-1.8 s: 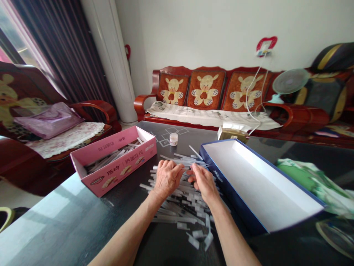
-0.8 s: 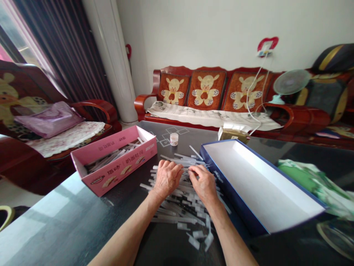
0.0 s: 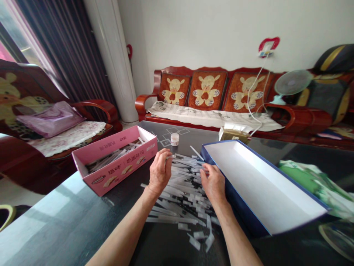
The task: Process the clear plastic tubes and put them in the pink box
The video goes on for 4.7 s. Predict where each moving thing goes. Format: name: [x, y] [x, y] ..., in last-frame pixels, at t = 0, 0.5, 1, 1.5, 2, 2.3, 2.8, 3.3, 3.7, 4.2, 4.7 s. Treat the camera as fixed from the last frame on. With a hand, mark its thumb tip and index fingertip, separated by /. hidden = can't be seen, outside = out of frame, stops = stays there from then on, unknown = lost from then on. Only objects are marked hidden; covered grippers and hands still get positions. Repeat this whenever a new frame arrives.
clear plastic tube: [170, 157] [181, 160] [188, 166] [188, 169] [187, 170] [191, 168] [183, 166] [185, 168] [184, 167] [130, 145] hidden
left hand: [170, 158]/[172, 156] [174, 155]/[171, 156] [187, 169]/[187, 165] [188, 170]/[184, 173] [189, 169]/[187, 181] [189, 171]/[192, 168] [183, 168]/[185, 169] [184, 173]/[186, 170] [184, 170]/[186, 169] [132, 141]/[130, 143] [124, 145]/[123, 147]
right hand: [203, 169]/[201, 166] [196, 163]/[192, 164] [195, 164]/[193, 164] [193, 164]/[193, 166] [195, 165]/[192, 164] [196, 163]/[194, 162] [208, 159]/[206, 156] [194, 172]/[190, 167] [196, 169]/[192, 167] [198, 168]/[195, 164] [199, 167]/[195, 164]

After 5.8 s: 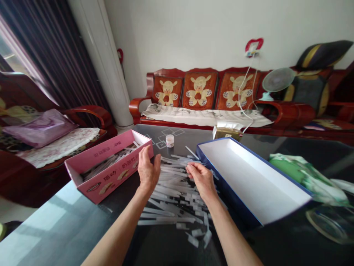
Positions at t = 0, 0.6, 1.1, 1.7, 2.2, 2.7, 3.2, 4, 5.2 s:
clear plastic tube: hidden [186, 167] [185, 167] [184, 167] [184, 168] [184, 168] [182, 168] [156, 163] [186, 168]
left hand: [161, 155]/[158, 150] [183, 169]/[184, 168] [183, 169]/[182, 170] [182, 169]/[181, 169] [182, 169]/[181, 170] [182, 170]/[181, 171] [179, 169]/[179, 169] [170, 163]/[172, 160] [184, 169]/[184, 167]
right hand: [188, 164]/[187, 165] [188, 164]/[187, 169] [188, 166]/[186, 168] [187, 168]/[186, 164] [188, 165]/[186, 168] [188, 166]/[186, 168] [188, 172]/[184, 168] [201, 163]/[200, 163] [189, 163]/[189, 163]

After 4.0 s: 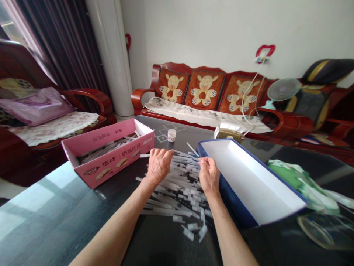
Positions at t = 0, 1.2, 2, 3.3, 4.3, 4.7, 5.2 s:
pile of clear plastic tubes: [178, 190] [178, 190] [178, 190] [178, 190] [180, 195] [184, 184] [183, 179]
clear plastic tube: [157, 154] [187, 163] [189, 162] [182, 160] hidden hidden hidden
left hand: [171, 156]/[173, 153] [186, 164]/[185, 162] [190, 163]/[186, 175] [180, 164]/[183, 162] [182, 169]/[185, 166] [177, 187]/[180, 178] [181, 175]/[183, 171]
right hand: [203, 159]/[201, 160] [192, 159]/[190, 159] [196, 158]/[191, 154] [199, 161]/[197, 157] [188, 197]/[185, 185] [176, 223]/[172, 212] [180, 201]/[176, 198]

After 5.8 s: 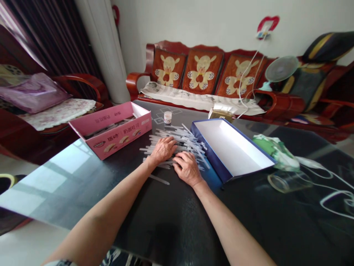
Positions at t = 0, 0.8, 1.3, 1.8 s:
clear plastic tube: [159, 180] [167, 175] hidden hidden
left hand: [176, 146]/[177, 143] [172, 159]/[173, 152] [174, 150]/[174, 150] [175, 149]/[175, 148]

